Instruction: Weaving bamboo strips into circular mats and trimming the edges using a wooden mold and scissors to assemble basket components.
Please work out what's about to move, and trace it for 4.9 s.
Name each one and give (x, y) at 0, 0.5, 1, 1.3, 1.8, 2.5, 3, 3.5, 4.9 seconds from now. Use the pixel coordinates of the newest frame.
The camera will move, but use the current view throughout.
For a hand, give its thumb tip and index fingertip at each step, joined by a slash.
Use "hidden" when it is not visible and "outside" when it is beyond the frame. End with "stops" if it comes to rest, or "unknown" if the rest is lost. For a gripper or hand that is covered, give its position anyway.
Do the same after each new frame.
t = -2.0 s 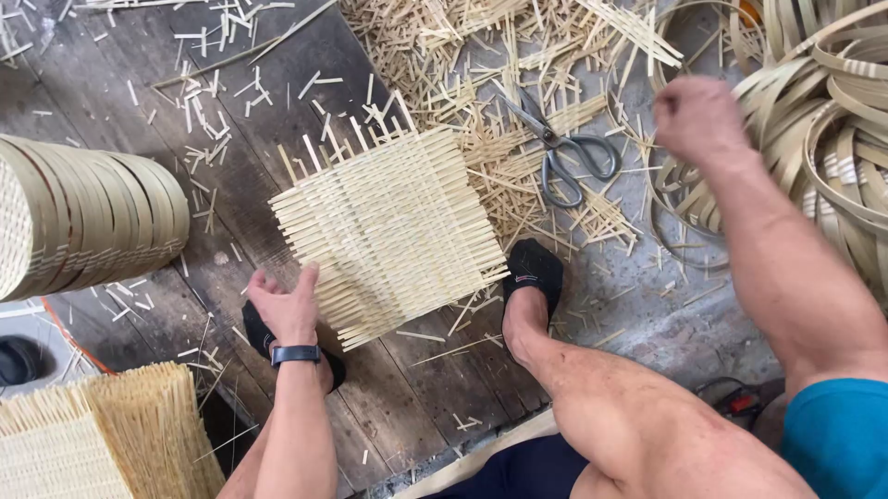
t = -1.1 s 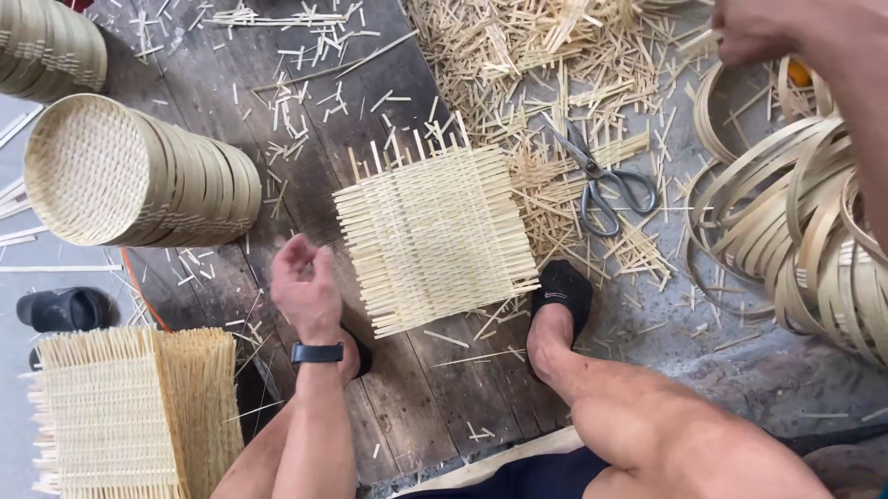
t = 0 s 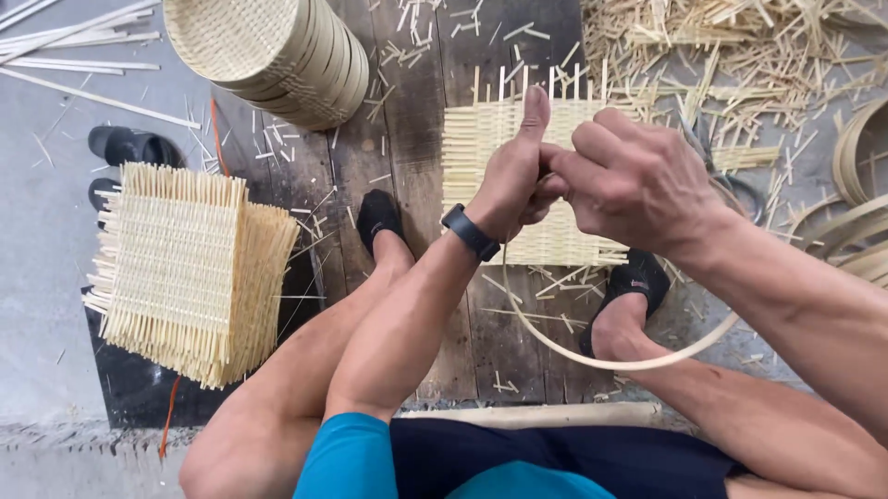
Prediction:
woven bamboo mat: (534, 180) (534, 180) (534, 180) (534, 180) (534, 180) (534, 180) (534, 180) (529, 172) (539, 149)
thin bamboo hoop: (624, 249) (572, 170) (563, 168) (535, 137) (532, 172) (532, 178) stops
left hand: (524, 86)/(545, 178) (442, 121)/(472, 140) (471, 108)/(474, 138) (427, 109)/(440, 132) (458, 160)/(452, 158) (465, 177)/(456, 172) (462, 190)/(455, 185) (458, 192)/(452, 189) (525, 113)/(512, 131)
right hand: (571, 170)/(559, 156) (689, 90)/(660, 128) (665, 100)/(661, 155) (647, 136)/(631, 189) (597, 163)/(602, 154) (590, 166)/(599, 158) (586, 162)/(596, 157) (586, 168)/(592, 163) (536, 111)/(539, 119)

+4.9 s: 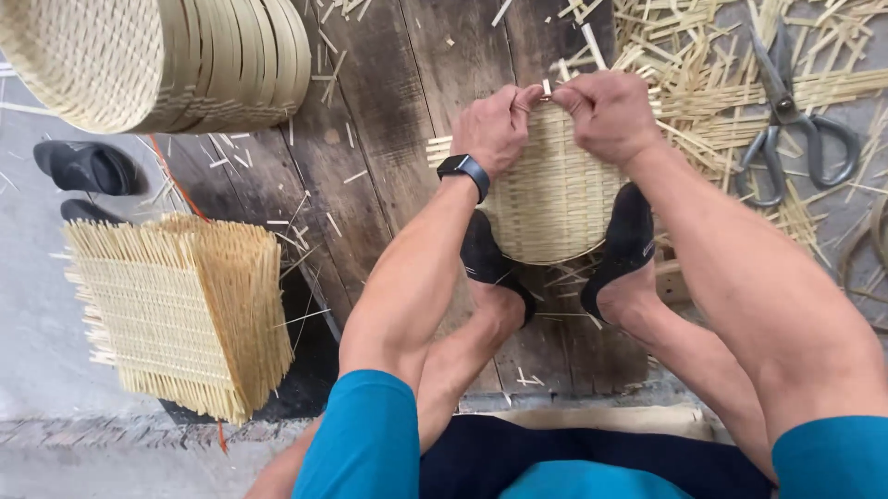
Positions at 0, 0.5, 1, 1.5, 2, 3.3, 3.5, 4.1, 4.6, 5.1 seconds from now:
woven bamboo mat: (549, 180) (543, 189) (551, 181) (567, 148) (572, 155) (597, 198) (608, 194) (606, 196) (616, 190) (614, 183)
thin bamboo hoop: (549, 180) (544, 188) (552, 178) (555, 164) (559, 149) (586, 192) (594, 189) (594, 191) (600, 188) (597, 183)
round wooden mold: hidden hidden hidden (562, 120) (559, 146) (586, 192) (595, 190) (596, 192) (600, 187) (597, 181)
large metal scissors: (787, 119) (787, 119) (787, 119) (787, 119) (807, 118) (711, 146) (705, 140) (697, 143) (716, 144) (735, 142)
left hand: (538, 90)/(525, 110) (470, 92)/(441, 75) (483, 130)/(461, 120) (542, 187)/(561, 169) (608, 142)/(487, 129) (573, 235)/(613, 154) (584, 236)/(626, 159) (579, 222)/(591, 145) (637, 213)/(596, 152) (601, 234)/(613, 168)
right hand: (553, 89)/(558, 97) (490, 69)/(499, 86) (522, 83)/(528, 75) (833, 158)/(863, 131) (773, 176)/(801, 153) (714, 154)/(746, 141) (694, 158)/(740, 122) (696, 158)/(737, 129) (709, 150)/(753, 116) (746, 137)/(760, 135)

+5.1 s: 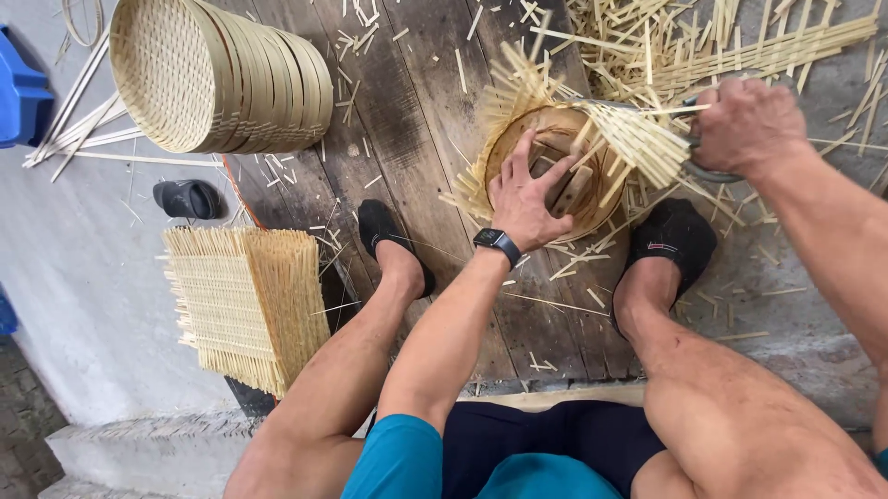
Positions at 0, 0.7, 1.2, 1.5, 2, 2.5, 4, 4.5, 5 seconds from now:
woven bamboo mat: (555, 169) (555, 173) (552, 171) (548, 176) (543, 173) (550, 175) (544, 179) (530, 174) (542, 180)
thin bamboo hoop: (555, 173) (555, 176) (552, 174) (548, 178) (543, 176) (550, 177) (544, 179) (530, 174) (542, 180)
round wooden mold: (555, 172) (555, 175) (553, 173) (550, 176) (543, 175) (550, 175) (544, 179) (530, 172) (543, 179)
large metal scissors: (673, 125) (648, 116) (643, 115) (656, 129) (639, 127) (630, 129) (643, 119) (810, 106) (723, 122)
left hand: (565, 219)/(568, 159) (587, 193)/(540, 130) (589, 203)/(546, 135) (574, 218)/(560, 139) (592, 186)/(566, 145) (591, 187)/(583, 157) (531, 234)/(543, 233) (566, 184)/(531, 132) (577, 180)/(519, 124)
right hand: (704, 121)/(724, 118) (695, 117)/(697, 100) (685, 117)/(692, 104) (693, 137)/(711, 123) (676, 148)/(702, 122) (650, 137)/(695, 109) (676, 130)/(685, 101) (771, 174)/(794, 158) (711, 122)/(761, 115)

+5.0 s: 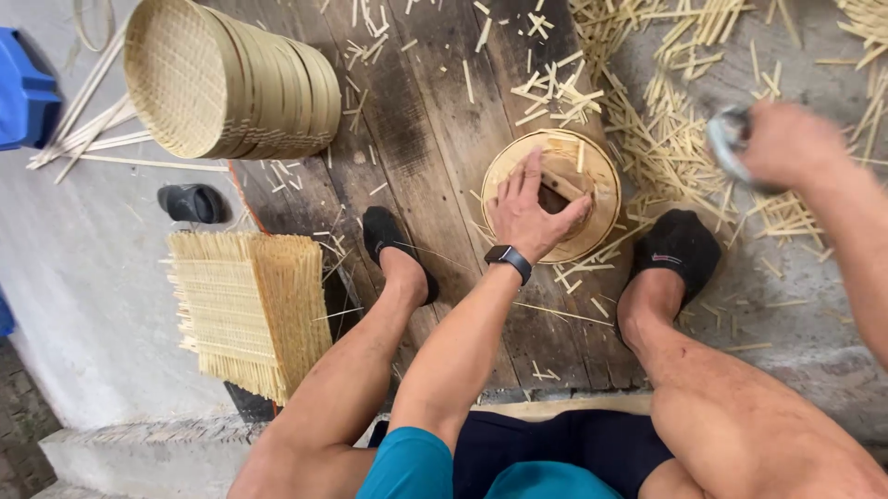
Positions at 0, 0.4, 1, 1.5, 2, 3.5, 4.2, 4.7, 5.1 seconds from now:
woven bamboo mat: (551, 195) (562, 203) (560, 200) (562, 209) (562, 216) (499, 194) (379, 81) (158, 103) (164, 109)
thin bamboo hoop: (551, 195) (562, 203) (560, 201) (562, 209) (562, 216) (500, 194) (383, 79) (163, 102) (169, 107)
round wooden mold: (552, 194) (561, 202) (556, 205) (558, 209) (561, 208) (670, 202) (661, 214) (656, 216) (649, 212)
large metal scissors: (731, 139) (667, 152) (729, 124) stops
left hand: (586, 195)/(529, 140) (593, 214)/(548, 149) (560, 138)/(549, 137) (490, 187)/(489, 190) (499, 215)/(498, 214) (436, 161)/(447, 171) (399, 167)/(413, 155) (220, 145)/(221, 122) (232, 151)/(231, 124)
right hand: (719, 138)/(768, 131) (690, 168)/(728, 169) (609, 181)/(620, 181) (614, 213)/(625, 214) (622, 218)/(622, 220) (726, 213)/(671, 194) (715, 221)/(675, 210) (705, 214)/(673, 210) (694, 212)/(661, 205)

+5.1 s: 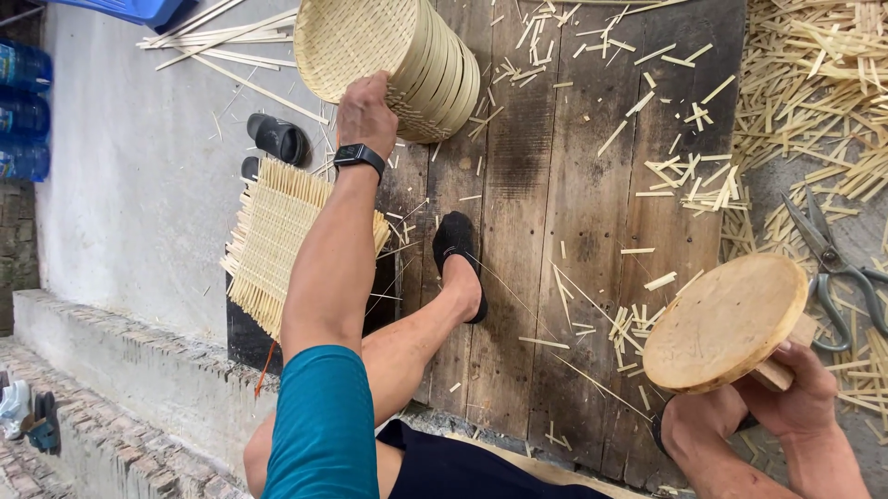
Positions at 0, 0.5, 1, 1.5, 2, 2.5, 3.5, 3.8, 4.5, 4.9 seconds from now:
woven bamboo mat: (357, 33) (385, 44) stops
thin bamboo hoop: (357, 33) (376, 45) stops
round wooden mold: (727, 323) (679, 279) (656, 250) (663, 240) hidden hidden hidden hidden hidden hidden
woven bamboo mat: (273, 243) (273, 243) (273, 243) (186, 210) (687, 246) (651, 238) (682, 236) stops
left hand: (374, 96)/(386, 72) (607, 253)/(606, 255) (402, 226)/(370, 180) (170, 245)/(189, 244) (589, 312)/(624, 301) (561, 245)/(537, 218) (568, 233)/(521, 187) (547, 201)/(503, 173) (584, 186)/(563, 147) (594, 180)/(628, 180)
right hand: (780, 343)/(742, 321) (741, 288)/(693, 263) (701, 302)/(686, 304) (729, 308)/(714, 309) (813, 269)/(755, 253) (708, 269)/(717, 256) unknown

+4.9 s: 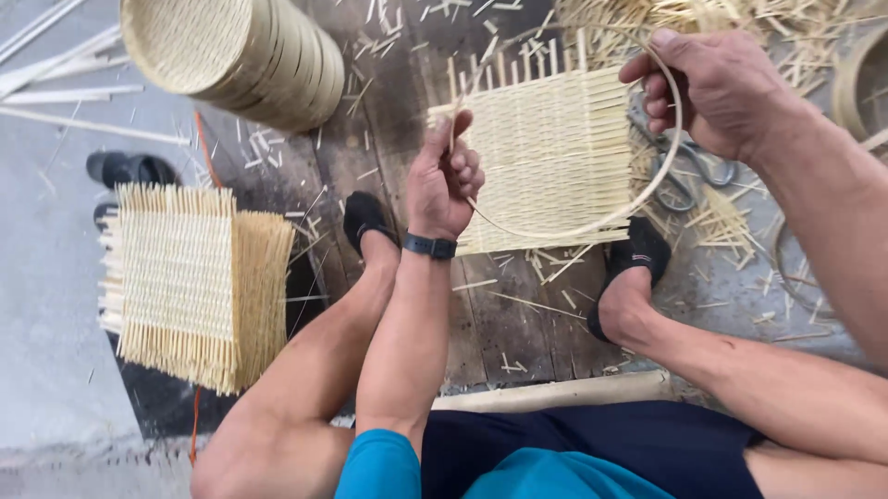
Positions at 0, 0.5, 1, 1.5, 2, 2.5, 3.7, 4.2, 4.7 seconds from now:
thin bamboo hoop: (566, 132) (556, 157) (506, 187) (612, 234) (550, 157) (521, 147) (523, 180) (526, 179) (534, 173)
left hand: (440, 121)/(468, 117) (446, 143)/(467, 164) (403, 111)/(429, 131) (485, 91)/(511, 170) (442, 122)/(461, 141) (427, 148)/(438, 148) (458, 192)/(450, 186) (461, 196)/(453, 188) (511, 124)/(508, 113)
right hand: (657, 35)/(634, 78) (613, 57)/(625, 101) (535, 190)/(509, 182) (530, 158)/(527, 154) (648, 92)/(630, 129) (595, 140)/(599, 127) (586, 163)/(596, 154) (589, 166)/(596, 155) (501, 244)/(496, 194)

